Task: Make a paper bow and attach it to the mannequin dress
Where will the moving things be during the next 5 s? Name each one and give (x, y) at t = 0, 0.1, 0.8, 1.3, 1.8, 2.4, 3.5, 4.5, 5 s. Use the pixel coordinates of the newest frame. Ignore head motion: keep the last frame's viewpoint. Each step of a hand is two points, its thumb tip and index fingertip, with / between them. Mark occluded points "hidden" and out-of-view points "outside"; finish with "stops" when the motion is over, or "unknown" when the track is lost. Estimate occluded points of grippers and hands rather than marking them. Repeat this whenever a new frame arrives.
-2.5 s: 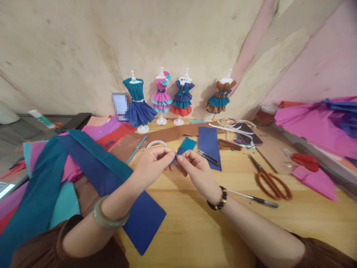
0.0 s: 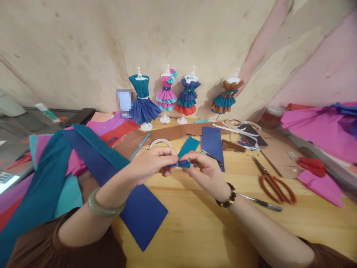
teal and navy paper bow: (183, 163) (182, 163) (182, 161) (186, 152) (184, 150) (183, 151) (181, 153) stops
white tape strip: (176, 167) (176, 167) (179, 165) (182, 166) (185, 167) (185, 167) (174, 167) (181, 169) (176, 170)
left hand: (181, 160)/(176, 166) (180, 161)/(175, 166) (184, 157)/(178, 168) (184, 157)/(186, 149) (179, 154)/(183, 155) (178, 154)/(182, 156) (180, 154)/(183, 160) (179, 155)/(182, 156) (178, 155)/(179, 156)
right hand: (182, 165)/(179, 163) (183, 165)/(179, 163) (184, 161)/(179, 163) (187, 152)/(188, 160) (183, 154)/(186, 165) (183, 155)/(178, 159) (184, 156)/(182, 158) stops

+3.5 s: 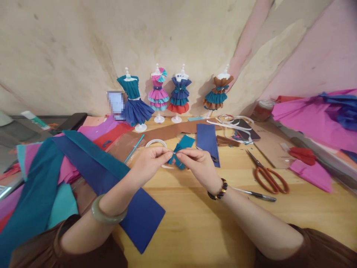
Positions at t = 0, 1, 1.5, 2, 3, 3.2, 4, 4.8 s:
teal and navy paper bow: (175, 153) (175, 153) (174, 153) (175, 154) (167, 154) (167, 153) (170, 157) (171, 160)
black thread snips: (210, 156) (210, 156) (210, 156) (210, 156) (210, 156) (210, 156) (202, 152) (196, 162)
white tape strip: (168, 167) (176, 169) (171, 170) (171, 169) (168, 167) (167, 167) (183, 161) (180, 167)
left hand: (174, 154)/(177, 160) (172, 155)/(176, 155) (172, 155)/(173, 156) (174, 156)/(175, 157) (170, 154)/(166, 156) (170, 153)/(167, 156) (171, 156)/(169, 157) (176, 159)/(169, 160)
right hand: (178, 155)/(176, 158) (176, 155)/(176, 158) (176, 155)/(175, 156) (176, 155)/(176, 160) (172, 159)/(171, 157) (171, 159)/(171, 158) (209, 158)/(201, 155) (197, 166)/(195, 161)

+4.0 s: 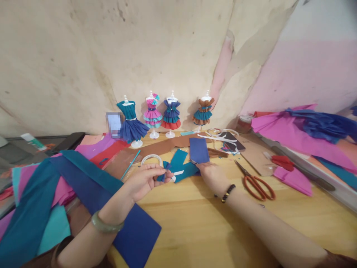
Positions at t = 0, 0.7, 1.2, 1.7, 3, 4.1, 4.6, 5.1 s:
teal and navy paper bow: (165, 171) (166, 174) (167, 177) (169, 179) (155, 162) (151, 165) (146, 161) (160, 162)
black thread snips: (195, 165) (187, 175) (181, 178) hidden (198, 210) stops
white tape strip: (177, 174) (175, 180) (176, 177) (177, 180) (164, 188) (168, 204) (176, 200) (176, 200)
left hand: (166, 170)/(164, 171) (170, 173)/(164, 174) (173, 176)/(166, 176) (175, 178)/(167, 178) (158, 162)/(155, 164) (156, 165)/(152, 167) (149, 161)/(149, 162) (161, 162)/(161, 166)
right hand: (203, 170)/(195, 168) (189, 178)/(187, 174) (180, 178)/(181, 177) unknown

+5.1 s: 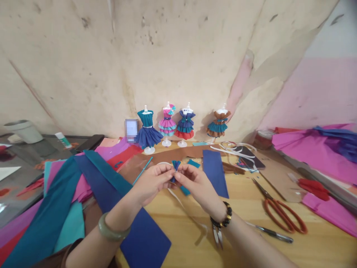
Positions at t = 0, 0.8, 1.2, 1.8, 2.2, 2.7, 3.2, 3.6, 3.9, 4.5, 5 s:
teal and navy paper bow: (175, 170) (180, 174) (183, 175) (180, 172) (181, 169) (183, 170) (180, 174) (180, 174) (180, 175) (180, 173) (182, 179)
left hand: (177, 171)/(176, 175) (182, 176)/(178, 176) (183, 178)/(181, 177) (184, 176)/(182, 174) (183, 174)/(181, 171) (179, 175)/(185, 172) (179, 172)/(180, 175) (180, 175)/(181, 180) (180, 174)/(182, 179) (183, 177)/(182, 175) (184, 182)/(184, 180)
right hand: (175, 174)/(175, 172) (181, 174)/(179, 179) (184, 173)/(182, 171) (182, 174)/(183, 175) (181, 176)/(181, 170) (184, 172)/(185, 181) (180, 179)/(178, 186) (184, 177)/(183, 177) (185, 174)/(185, 177) stops

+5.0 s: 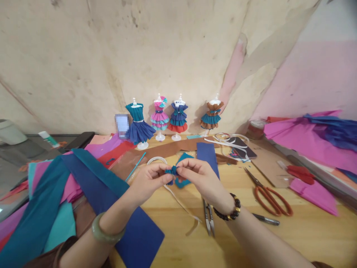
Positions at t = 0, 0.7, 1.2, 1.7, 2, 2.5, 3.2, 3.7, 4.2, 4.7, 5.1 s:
teal and navy paper bow: (173, 173) (173, 169) (175, 167) (176, 168) (177, 168) (175, 171) (175, 169) (174, 168) (176, 169) (177, 171) (171, 166)
left hand: (175, 176)/(175, 174) (174, 172)/(178, 170) (175, 174)/(176, 165) (177, 174)/(175, 173) (177, 176)/(175, 175) (177, 174)/(175, 176) (175, 171)/(174, 175) (174, 170)/(174, 173) (177, 174)/(177, 177) (176, 172)/(179, 176) (170, 168)/(171, 168)
right hand: (176, 169)/(177, 171) (174, 171)/(175, 161) (177, 169)/(176, 158) (176, 171)/(176, 158) (179, 169)/(177, 158) (177, 170)/(176, 159) (178, 166)/(178, 156) (176, 171)/(177, 156) (175, 170)/(176, 157) (177, 167)/(178, 157) (173, 170)/(175, 167)

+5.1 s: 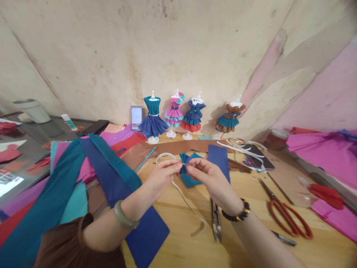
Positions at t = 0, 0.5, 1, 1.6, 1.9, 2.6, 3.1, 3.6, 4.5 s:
right hand: (187, 167)/(187, 164) (185, 170)/(186, 172) (184, 171)/(183, 171) (185, 168)/(185, 169) (186, 169)/(186, 173) (185, 168)/(186, 174) (187, 167)/(184, 173) (187, 167)/(185, 173) (188, 168)/(181, 166)

